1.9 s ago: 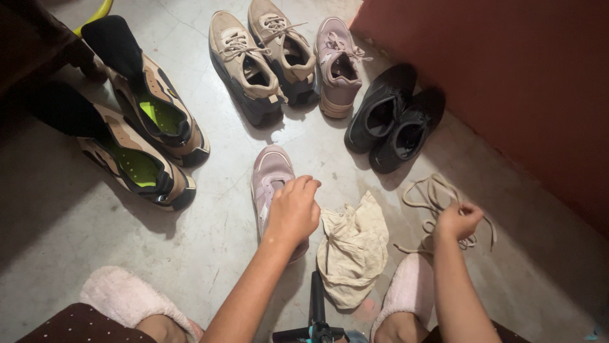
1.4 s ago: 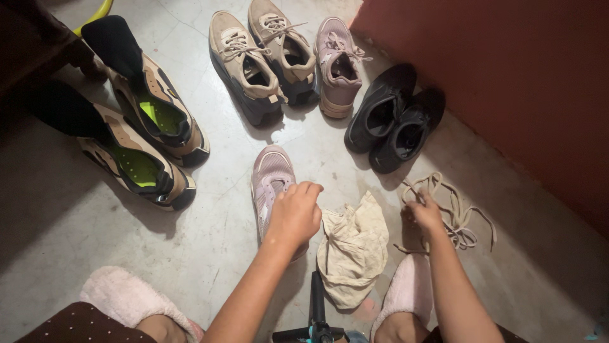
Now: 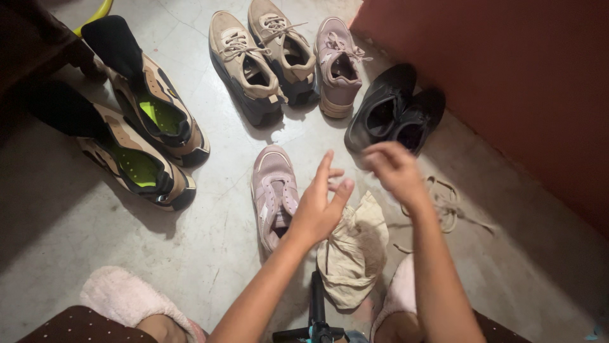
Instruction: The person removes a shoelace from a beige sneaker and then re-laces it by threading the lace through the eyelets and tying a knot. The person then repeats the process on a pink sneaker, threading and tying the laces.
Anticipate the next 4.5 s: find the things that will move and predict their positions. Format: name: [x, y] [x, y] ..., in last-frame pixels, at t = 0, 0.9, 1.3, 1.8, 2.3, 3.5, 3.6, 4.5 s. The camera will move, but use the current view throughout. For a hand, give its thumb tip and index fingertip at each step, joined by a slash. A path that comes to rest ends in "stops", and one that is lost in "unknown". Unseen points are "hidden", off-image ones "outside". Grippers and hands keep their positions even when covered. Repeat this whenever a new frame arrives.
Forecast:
pink shoelace: [440, 206] [289, 175] [327, 155] [305, 171] [305, 164] [274, 169] [275, 182] [307, 198]
left hand: [346, 183]/[331, 157] [251, 148]/[214, 121] [281, 158]/[287, 151] [302, 173]/[300, 168] [306, 162]/[298, 163] outside/[32, 154] outside/[5, 152] [271, 146]/[269, 140]
right hand: [371, 159]/[369, 155] [349, 177]/[346, 173] [364, 151]/[360, 152] [309, 178]/[302, 166] [302, 174]/[300, 168] [465, 160]/[462, 154] [461, 160]/[444, 162] [356, 144]/[352, 139]

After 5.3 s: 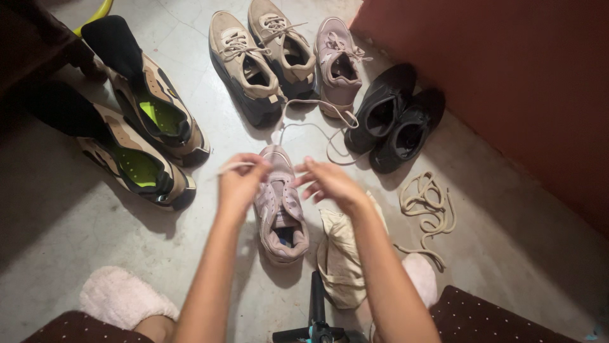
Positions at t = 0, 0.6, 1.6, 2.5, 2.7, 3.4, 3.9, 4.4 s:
pink shoelace: [314, 105] [314, 137] [309, 141] stops
left hand: [268, 165]/[264, 162] [270, 176]/[275, 165] [258, 179]/[256, 174] [262, 184]/[262, 177] [263, 188]/[262, 179] [276, 192]/[258, 178] [264, 193]/[260, 190] [262, 191]/[259, 190]
right hand: [310, 158]/[300, 167] [310, 147]/[305, 146] [279, 194]/[279, 186] [275, 195]/[273, 185] [275, 194]/[273, 185] [275, 192]/[275, 186] [279, 195]/[279, 186] [268, 194]/[270, 190]

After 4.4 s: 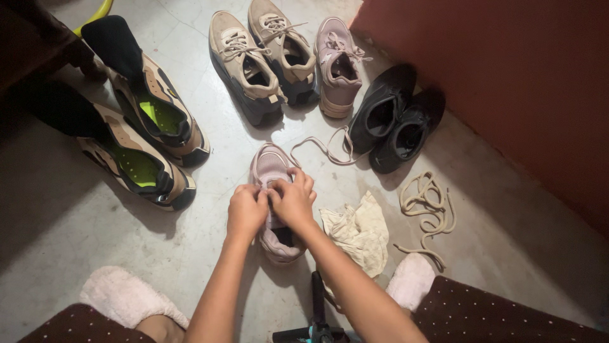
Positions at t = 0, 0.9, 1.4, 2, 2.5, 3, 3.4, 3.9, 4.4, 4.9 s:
pink sneaker: [275, 205] [283, 207] [283, 207] [288, 216] [281, 215] [259, 188] [260, 179] [277, 212] stops
pink shoelace: [309, 139] [308, 136] [304, 172] [301, 170] [318, 169] [321, 152] [313, 146] [284, 155] [316, 142] [212, 154]
left hand: [263, 190]/[259, 189] [263, 191]/[259, 196] [264, 191]/[260, 196] [292, 175]/[291, 174] [273, 133]/[280, 152] [318, 152]/[314, 179] [336, 157]/[337, 200] [234, 163]/[202, 139] [275, 137]/[265, 155] [295, 151]/[290, 162]
right hand: [269, 193]/[271, 189] [294, 179]/[290, 187] [330, 169]/[323, 183] [316, 150]/[301, 156] [275, 195]/[280, 161] [261, 207]/[263, 184] [264, 204]/[261, 183] [317, 136]/[297, 124] [439, 109]/[423, 104] [305, 181]/[300, 137]

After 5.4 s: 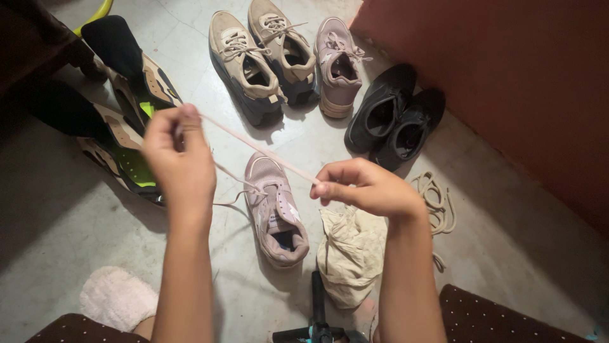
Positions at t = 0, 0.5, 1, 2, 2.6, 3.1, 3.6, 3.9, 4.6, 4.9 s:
pink shoelace: [252, 145] [262, 147] [254, 143] [242, 142] [242, 142] [242, 142] [237, 148] [284, 174] [249, 197] [261, 204]
left hand: [205, 117]/[194, 122] [273, 202]/[274, 187] [279, 202]/[268, 189] [276, 191]/[273, 193] [276, 203]/[273, 196] [273, 196]/[273, 193] [263, 172]/[267, 178] [277, 149]/[286, 159] [234, 168]/[235, 183] [232, 166]/[231, 161]
right hand: [320, 193]/[316, 198] [288, 175]/[290, 170] [288, 177]/[290, 173] [288, 207]/[284, 181] [286, 208]/[282, 184] [283, 211]/[282, 187] [277, 214]/[290, 184] [279, 209]/[295, 181] [286, 215]/[288, 183] [292, 226]/[285, 197]

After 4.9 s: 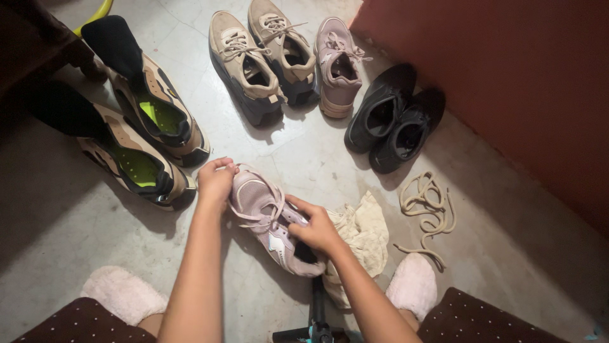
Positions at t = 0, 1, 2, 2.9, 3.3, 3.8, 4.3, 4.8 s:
pink sneaker: [273, 220] [283, 222] [281, 222] [288, 222] [289, 223] [301, 250] [301, 250] [272, 178]
pink shoelace: [262, 205] [266, 181] [285, 162] [310, 182] [347, 184] [344, 196] [307, 199] [318, 245]
left hand: [233, 167]/[232, 162] [278, 201]/[276, 194] [271, 142]/[279, 144] [272, 186]/[271, 172] [288, 188]/[272, 196] [324, 189]/[331, 192] [296, 175]/[305, 147] [334, 235]/[319, 231]
right hand: [292, 227]/[286, 198] [287, 200]/[296, 188] [289, 212]/[296, 193] [389, 127]/[359, 117] [539, 124]/[462, 123] [394, 167]/[358, 133] [341, 180]/[322, 158] [250, 226]/[249, 199]

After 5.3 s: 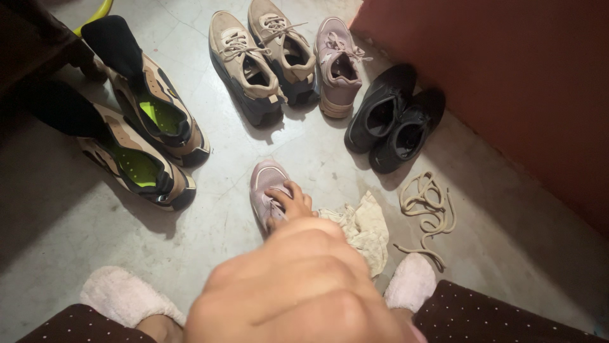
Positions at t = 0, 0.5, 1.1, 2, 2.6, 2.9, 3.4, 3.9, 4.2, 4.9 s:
pink sneaker: [271, 198] [290, 255] [288, 216] [285, 215] [288, 214] stops
pink shoelace: [273, 201] [292, 194] [297, 193] [282, 197] [291, 213] [306, 223] [340, 189] [315, 195] [414, 225] [318, 204]
left hand: [402, 296]/[366, 330] [315, 201]/[352, 179] [287, 188]/[285, 185] [274, 211]/[263, 204] [295, 205]/[288, 208] [280, 209]/[264, 201] [279, 235]/[274, 209] [378, 229]/[384, 199] [367, 227]/[398, 187] [417, 232]/[427, 199]
right hand: [270, 226]/[267, 195] [275, 208]/[278, 191] [294, 212]/[319, 186] [292, 212]/[307, 189] [292, 209]/[307, 187] [322, 156]/[308, 159] [419, 198]/[391, 153] [389, 224]/[396, 202] [400, 237]/[391, 210] [391, 238]/[365, 212]

